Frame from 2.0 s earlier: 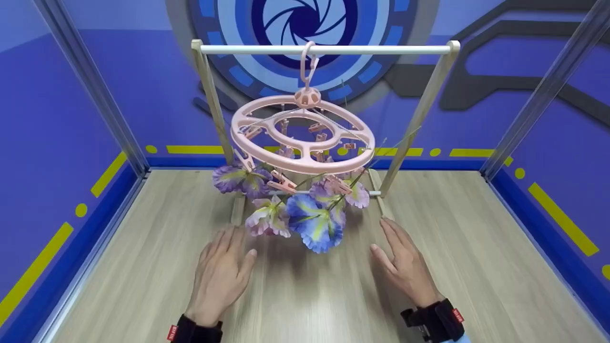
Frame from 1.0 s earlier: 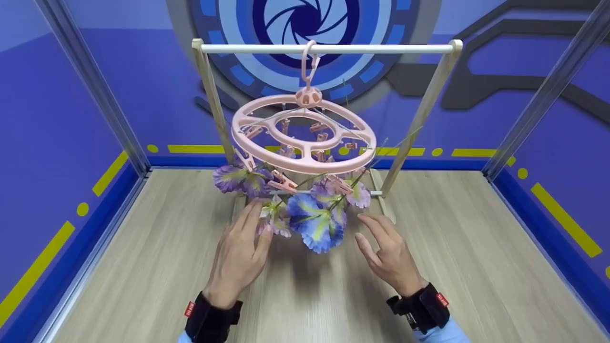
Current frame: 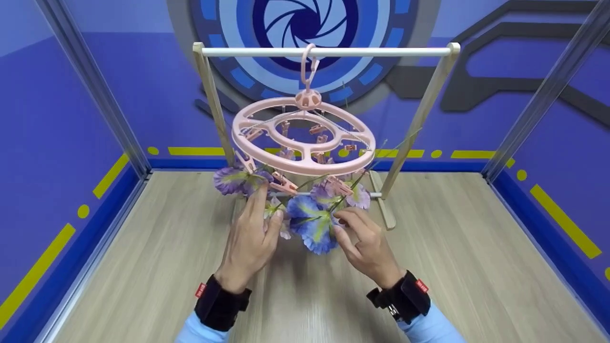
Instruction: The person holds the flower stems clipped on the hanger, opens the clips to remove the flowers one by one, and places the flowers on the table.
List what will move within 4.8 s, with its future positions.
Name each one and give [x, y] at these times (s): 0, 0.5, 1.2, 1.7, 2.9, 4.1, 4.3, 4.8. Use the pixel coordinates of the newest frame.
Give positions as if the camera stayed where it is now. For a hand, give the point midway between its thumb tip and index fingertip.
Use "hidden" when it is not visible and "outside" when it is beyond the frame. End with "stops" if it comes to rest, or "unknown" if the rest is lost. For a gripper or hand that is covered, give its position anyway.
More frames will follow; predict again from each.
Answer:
left hand: [277, 199] [292, 201] [311, 206] [323, 209] [281, 191] [274, 199] [273, 192] [279, 197]
right hand: [338, 224] [329, 216] [323, 211] [311, 213] [307, 206] [329, 198] [328, 204] [315, 215]

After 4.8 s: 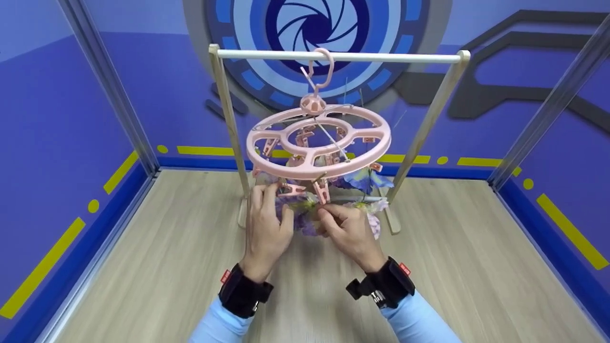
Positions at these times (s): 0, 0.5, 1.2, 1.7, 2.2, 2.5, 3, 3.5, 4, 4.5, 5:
blue artificial iris: hidden [288, 241] [298, 239] [309, 252] stops
left hand: [287, 197] [288, 195] [297, 197] [301, 200] stops
right hand: [321, 216] [320, 211] [318, 211] [318, 222] [316, 228] [318, 225] [321, 220] [319, 222] stops

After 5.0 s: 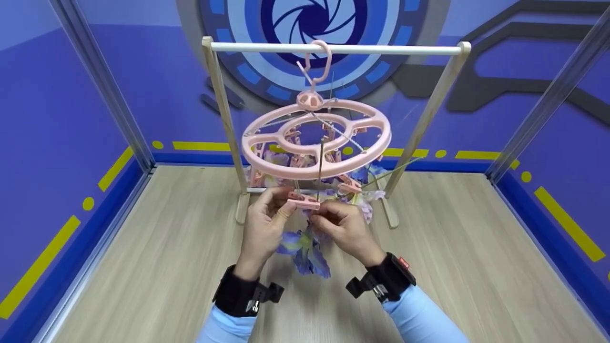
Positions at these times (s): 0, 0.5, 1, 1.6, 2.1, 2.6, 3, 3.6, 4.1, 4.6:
blue artificial iris: [306, 250] [306, 249] [306, 250] [307, 256] [311, 260] [316, 261] [324, 260] [342, 261] [356, 260] [368, 258]
left hand: [298, 199] [296, 197] [293, 195] [290, 196] [294, 203] [299, 212] [300, 216] [302, 223] [303, 227] [305, 229]
right hand: [315, 221] [316, 221] [316, 221] [317, 226] [322, 228] [328, 229] [338, 229] [360, 233] [378, 232] [389, 229]

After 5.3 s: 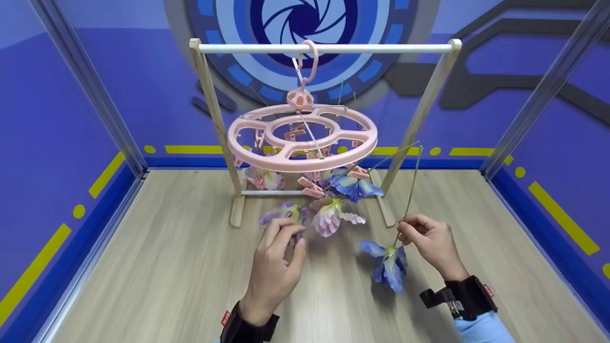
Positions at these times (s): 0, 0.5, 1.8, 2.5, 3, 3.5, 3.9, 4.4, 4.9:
blue artificial iris: [388, 263] [400, 270] [412, 282] [414, 274] [415, 267] [418, 264] [417, 262] [428, 266] [428, 266]
left hand: [308, 238] [328, 248] [352, 264] [350, 264] [349, 262] [350, 261] [350, 262] [348, 260] [337, 250]
right hand: [402, 228] [406, 232] [408, 246] [408, 241] [409, 237] [411, 235] [410, 231] [405, 227] [377, 226]

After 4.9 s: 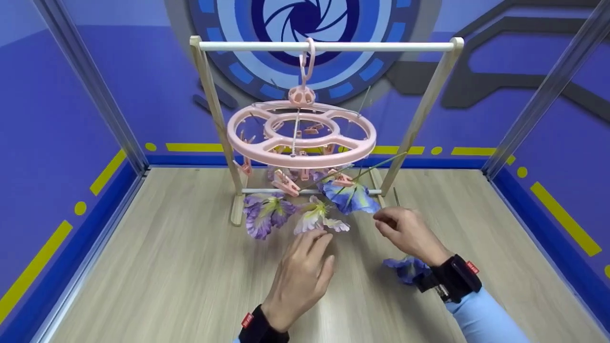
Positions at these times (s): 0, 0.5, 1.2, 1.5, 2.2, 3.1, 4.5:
left hand: [336, 249] [330, 243] [316, 231] [304, 222] [280, 199] [267, 184] [276, 180]
right hand: [376, 226] [359, 228] [343, 227] [333, 228] [317, 221] [315, 221] [312, 214]

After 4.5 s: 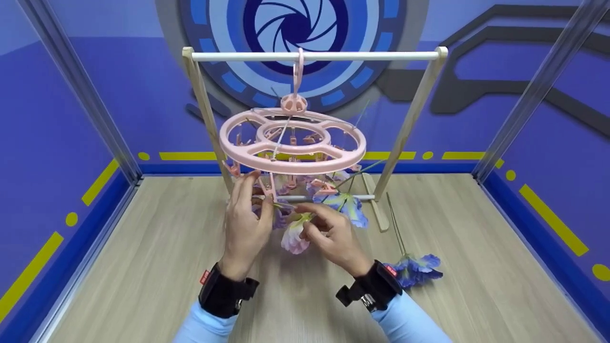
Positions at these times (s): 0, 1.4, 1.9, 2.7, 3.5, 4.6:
purple artificial iris: [278, 214] [309, 225] [309, 227] [300, 236] [306, 243] [315, 238]
left hand: [269, 187] [307, 189] [309, 196] stops
right hand: [305, 220] [317, 213] [315, 218] [317, 221] [322, 218] [326, 213]

